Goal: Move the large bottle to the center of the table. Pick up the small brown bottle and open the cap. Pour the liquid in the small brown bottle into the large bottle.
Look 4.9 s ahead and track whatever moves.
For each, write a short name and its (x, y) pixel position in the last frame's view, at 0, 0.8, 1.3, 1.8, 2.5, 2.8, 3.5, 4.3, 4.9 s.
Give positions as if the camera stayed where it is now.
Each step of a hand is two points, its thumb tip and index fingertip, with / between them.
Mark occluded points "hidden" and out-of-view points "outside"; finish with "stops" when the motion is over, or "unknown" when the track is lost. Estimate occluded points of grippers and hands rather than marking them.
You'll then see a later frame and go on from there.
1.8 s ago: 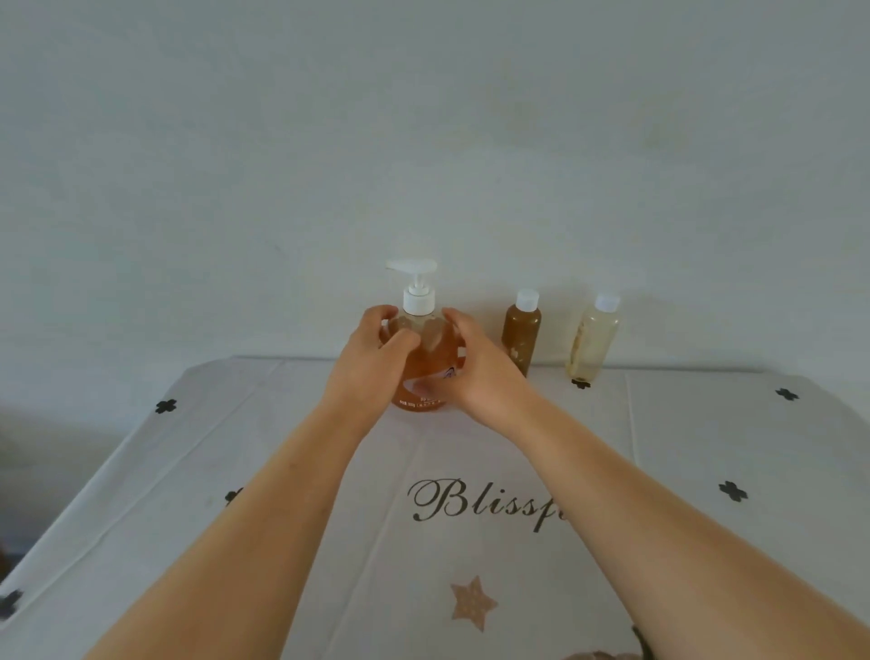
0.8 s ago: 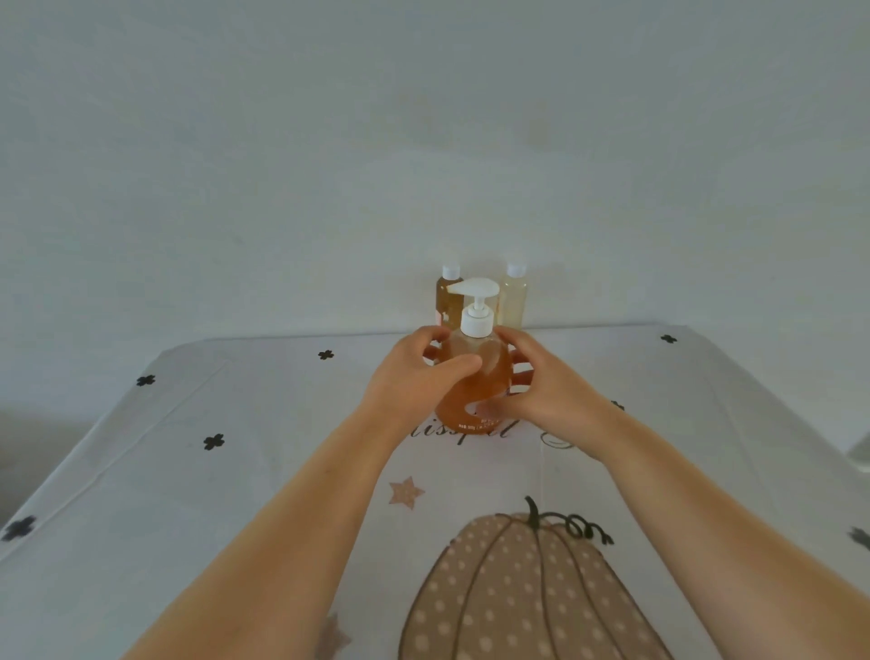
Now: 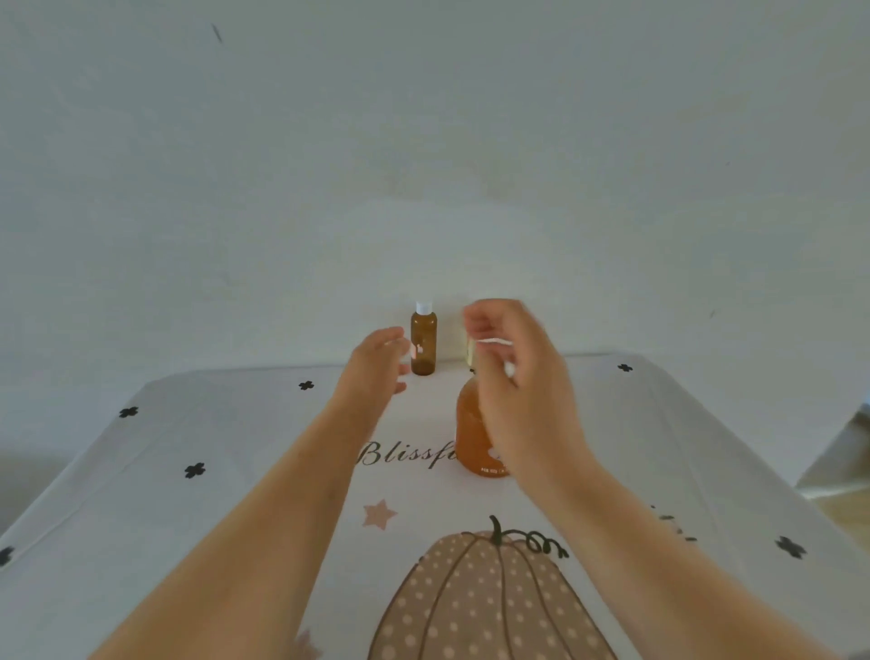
large orange pump bottle: (484, 422) (484, 422) (484, 422) (484, 422) (484, 422) (484, 422) (484, 422) (464, 400) (462, 400)
small brown bottle: (424, 343) (419, 342) (381, 389) (370, 416) (370, 433) (386, 444) (422, 422) (409, 382) (408, 360)
small white screw cap: (424, 308) (420, 308) (390, 341) (400, 365) (417, 411) (436, 407) (567, 456) hidden hidden
left hand: (403, 343)/(408, 333) (402, 328)/(410, 314) (391, 374)/(379, 353) (401, 431)/(386, 391) (402, 446)/(394, 403) (418, 443)/(412, 407) (445, 406)/(428, 387) (422, 363)/(412, 351) (422, 363)/(419, 332)
right hand: (491, 350)/(459, 313) (427, 342)/(430, 327) (411, 379)/(391, 372) (399, 364)/(417, 421) (408, 396)/(412, 394) (432, 409)/(424, 399) (570, 457)/(556, 432) (450, 401)/(477, 345) (468, 240)/(458, 268)

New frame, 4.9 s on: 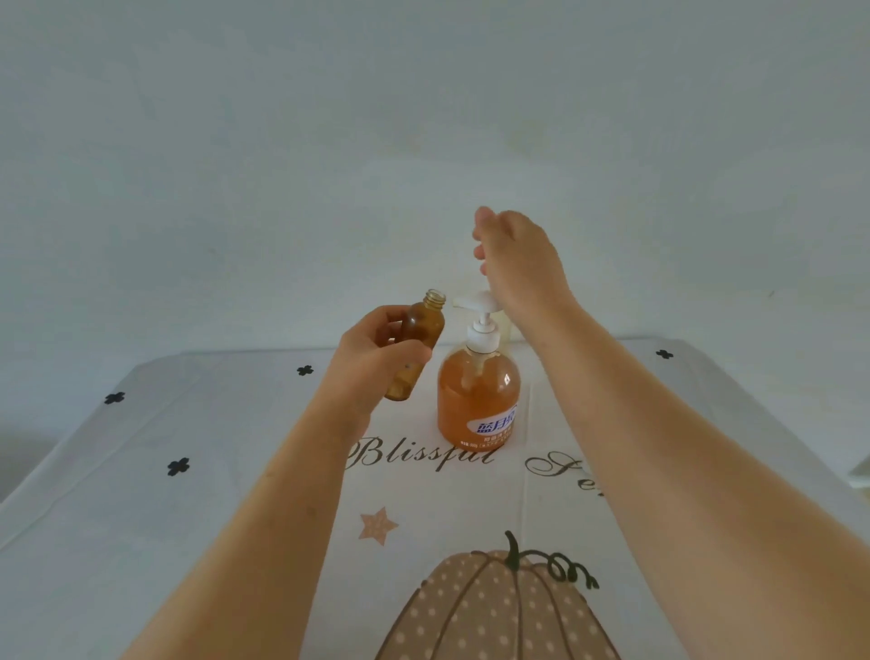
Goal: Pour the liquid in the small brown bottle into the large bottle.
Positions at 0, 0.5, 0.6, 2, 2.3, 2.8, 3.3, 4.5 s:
small brown bottle: (415, 347) (407, 347) (407, 345) (401, 334) (397, 328) (395, 336) stops
left hand: (430, 353)/(427, 315) (424, 369)/(431, 322) (425, 365)/(432, 316) (402, 350)/(384, 323) (393, 341)/(381, 316) (389, 332)/(385, 318) stops
right hand: (486, 204)/(475, 239) (447, 270)/(445, 297) (444, 262)/(446, 291) (457, 270)/(452, 285) (464, 273)/(455, 290) (462, 283)/(459, 301) (454, 276)/(456, 300) (449, 260)/(453, 291)

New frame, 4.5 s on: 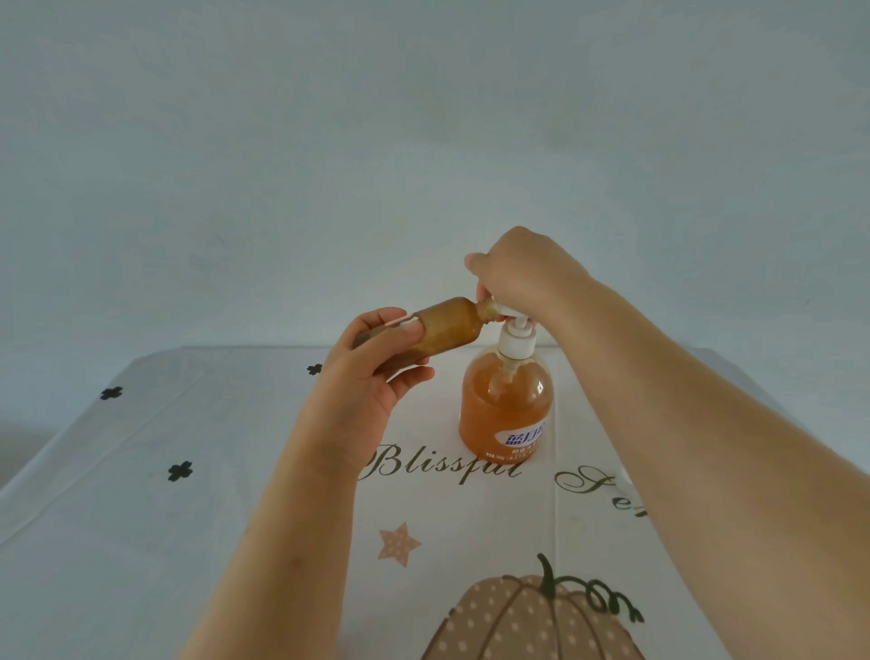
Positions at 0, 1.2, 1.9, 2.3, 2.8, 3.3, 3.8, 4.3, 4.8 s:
right hand: (478, 257)/(480, 290) (464, 245)/(477, 297) (469, 259)/(478, 298) (463, 266)/(469, 297) (468, 279)/(473, 313) (476, 261)/(476, 295) (470, 277)/(475, 306) (474, 282)/(472, 305) (466, 273)/(472, 307)

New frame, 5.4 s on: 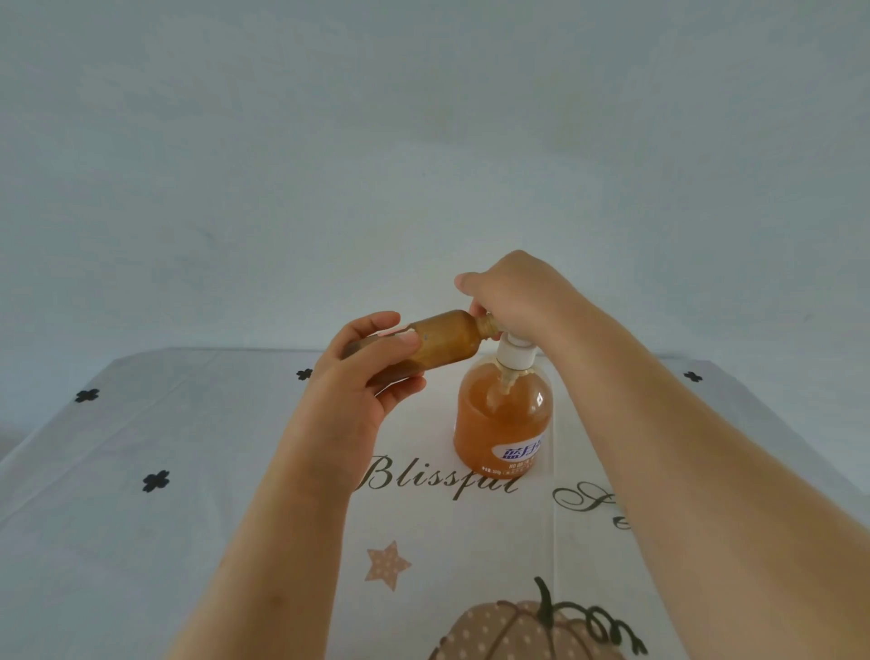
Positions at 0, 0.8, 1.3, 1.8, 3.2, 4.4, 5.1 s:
right hand: (465, 284)/(469, 312) (467, 278)/(472, 309) (468, 273)/(472, 308) (467, 272)/(472, 311) (475, 289)/(475, 317) (469, 275)/(475, 311) (461, 262)/(474, 305)

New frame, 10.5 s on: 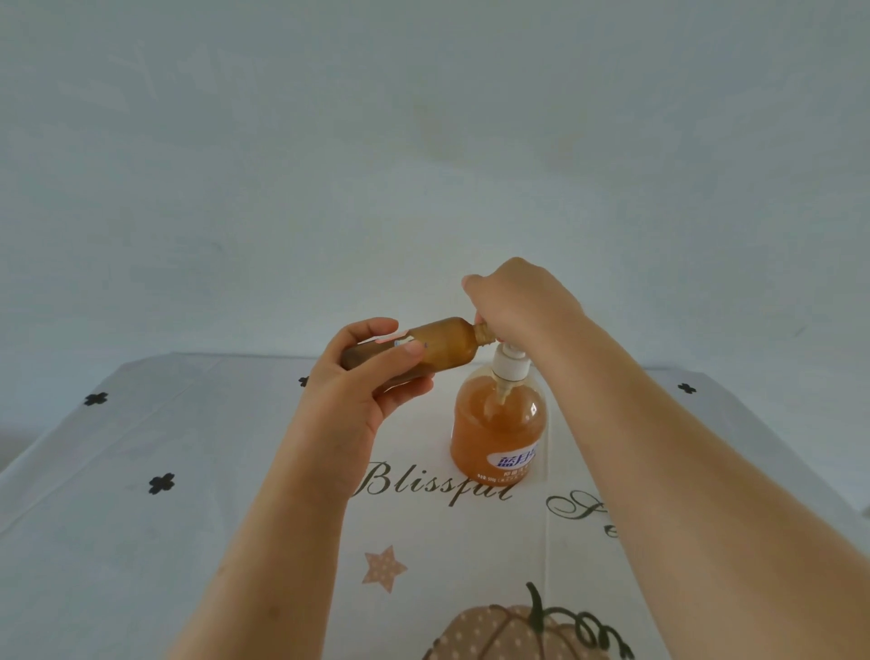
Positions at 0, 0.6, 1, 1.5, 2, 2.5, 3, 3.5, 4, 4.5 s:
right hand: (481, 288)/(476, 316) (483, 293)/(480, 316) (477, 286)/(477, 315) (482, 291)/(477, 324) (459, 290)/(470, 320) (456, 282)/(472, 321) (472, 254)/(477, 308) (471, 267)/(477, 317) (466, 275)/(472, 318) (457, 279)/(471, 318)

